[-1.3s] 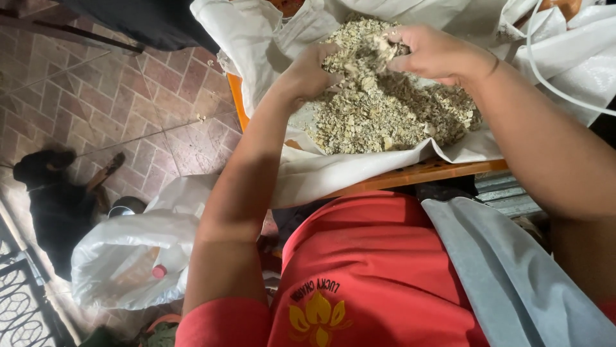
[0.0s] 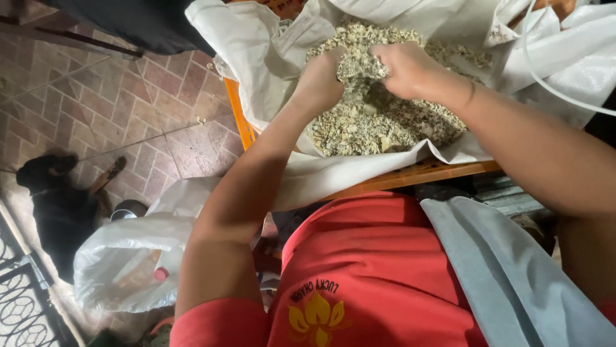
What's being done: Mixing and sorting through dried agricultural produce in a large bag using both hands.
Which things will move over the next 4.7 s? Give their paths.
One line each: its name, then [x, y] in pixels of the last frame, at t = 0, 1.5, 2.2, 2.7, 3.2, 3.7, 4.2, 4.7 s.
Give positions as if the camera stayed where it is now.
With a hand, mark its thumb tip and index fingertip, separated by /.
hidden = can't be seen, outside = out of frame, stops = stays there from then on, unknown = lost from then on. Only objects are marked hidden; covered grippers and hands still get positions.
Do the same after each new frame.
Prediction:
left hand: [329, 85]/[343, 51] [345, 109]/[354, 51] [351, 72]/[350, 81] [342, 65]/[348, 58] [349, 44]/[332, 49] [344, 57]/[338, 68] [366, 132]/[353, 53] [336, 91]/[353, 58]
right hand: [398, 79]/[379, 74] [398, 82]/[369, 62] [384, 51]/[393, 66] [383, 55]/[371, 48] [375, 32]/[393, 61] [382, 33]/[401, 56] [402, 105]/[360, 49] [399, 66]/[372, 62]

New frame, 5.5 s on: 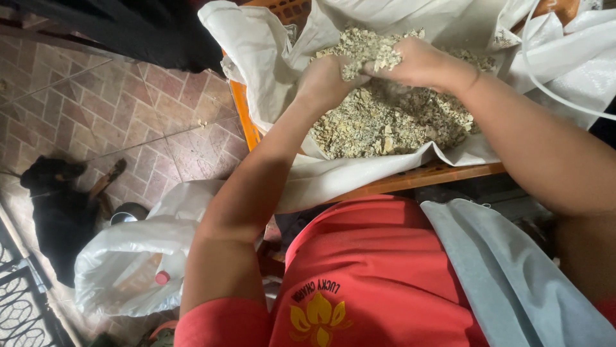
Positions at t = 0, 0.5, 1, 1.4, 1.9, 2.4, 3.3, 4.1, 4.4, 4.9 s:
pile of dried pale flakes: [379, 98] [380, 100] [380, 101] [381, 100] [381, 101] [381, 96] [370, 89] stops
left hand: [368, 79]/[359, 73] [352, 69]/[342, 48] [362, 62]/[348, 48] [351, 53]/[355, 56] [356, 74]/[353, 53] [301, 101]/[303, 102] [330, 131]/[326, 136] [342, 127]/[335, 127] [346, 120]/[339, 117] [329, 106]/[335, 81]
right hand: [365, 74]/[399, 78] [386, 57]/[373, 48] [371, 46]/[376, 41] [383, 57]/[381, 64] [383, 52]/[373, 49] [465, 63]/[471, 62] [409, 127]/[420, 129] [386, 124]/[392, 128] [391, 119]/[390, 112] [396, 101]/[388, 71]

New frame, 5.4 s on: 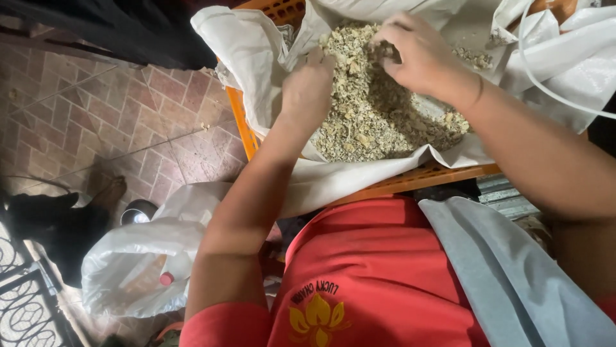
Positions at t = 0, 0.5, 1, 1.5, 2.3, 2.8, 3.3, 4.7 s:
left hand: [309, 92]/[326, 68] [343, 126]/[357, 72] [326, 94]/[336, 89] [341, 95]/[351, 57] [338, 93]/[345, 90] [354, 81]/[341, 90] [354, 106]/[345, 77] [357, 111]/[353, 64]
right hand: [383, 63]/[376, 49] [417, 98]/[374, 84] [399, 76]/[397, 72] [390, 62]/[374, 49] [372, 103]/[368, 82] [381, 65]/[387, 76] [388, 90]/[373, 73] [379, 106]/[369, 69]

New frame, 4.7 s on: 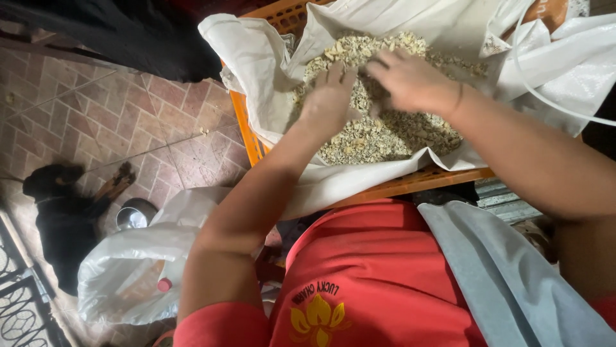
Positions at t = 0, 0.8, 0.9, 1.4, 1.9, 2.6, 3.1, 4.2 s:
left hand: [357, 116]/[352, 70] [333, 73]/[346, 68] [315, 84]/[337, 71] [313, 80]/[344, 38] [328, 103]/[363, 103] [346, 69]/[366, 69] [322, 92]/[334, 97] [351, 77]/[327, 92]
right hand: [378, 111]/[368, 75] [388, 51]/[394, 61] [391, 55]/[379, 54] [417, 41]/[402, 38] [399, 64]/[379, 52] [405, 70]/[392, 67] [389, 102]/[370, 84] [376, 51]/[397, 59]

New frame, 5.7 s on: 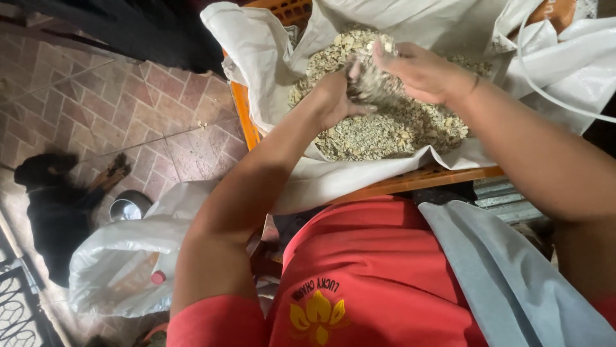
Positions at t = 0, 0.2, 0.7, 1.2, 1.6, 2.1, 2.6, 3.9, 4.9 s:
left hand: [348, 67]/[354, 60] [346, 62]/[354, 63] [367, 67]/[348, 82] [354, 131]/[350, 99] [335, 94]/[360, 69] [339, 87]/[353, 63] [359, 151]/[362, 70] [360, 91]/[345, 88] [361, 98]/[360, 61]
right hand: [379, 49]/[363, 78] [380, 45]/[360, 69] [375, 71]/[377, 73] [386, 120]/[377, 94] [398, 83]/[375, 77] [390, 71]/[391, 65] [380, 134]/[368, 73] [380, 84]/[380, 66] [417, 52]/[401, 46]

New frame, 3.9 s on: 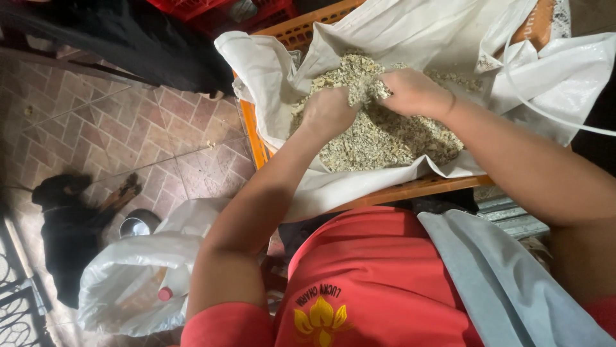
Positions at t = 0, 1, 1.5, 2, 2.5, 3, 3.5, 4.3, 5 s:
left hand: [356, 107]/[344, 105] [358, 114]/[356, 81] [313, 118]/[315, 104] [302, 136]/[304, 136] [320, 165]/[321, 164] [336, 175]/[341, 165] [349, 170]/[352, 153] [331, 110]/[343, 83] [330, 98]/[338, 78]
right hand: [376, 101]/[376, 85] [408, 71]/[393, 66] [451, 99]/[454, 97] [434, 148]/[436, 140] [422, 165]/[428, 156] [414, 176]/[424, 168] [407, 163]/[428, 154] [400, 79]/[389, 71] [402, 65]/[399, 61]

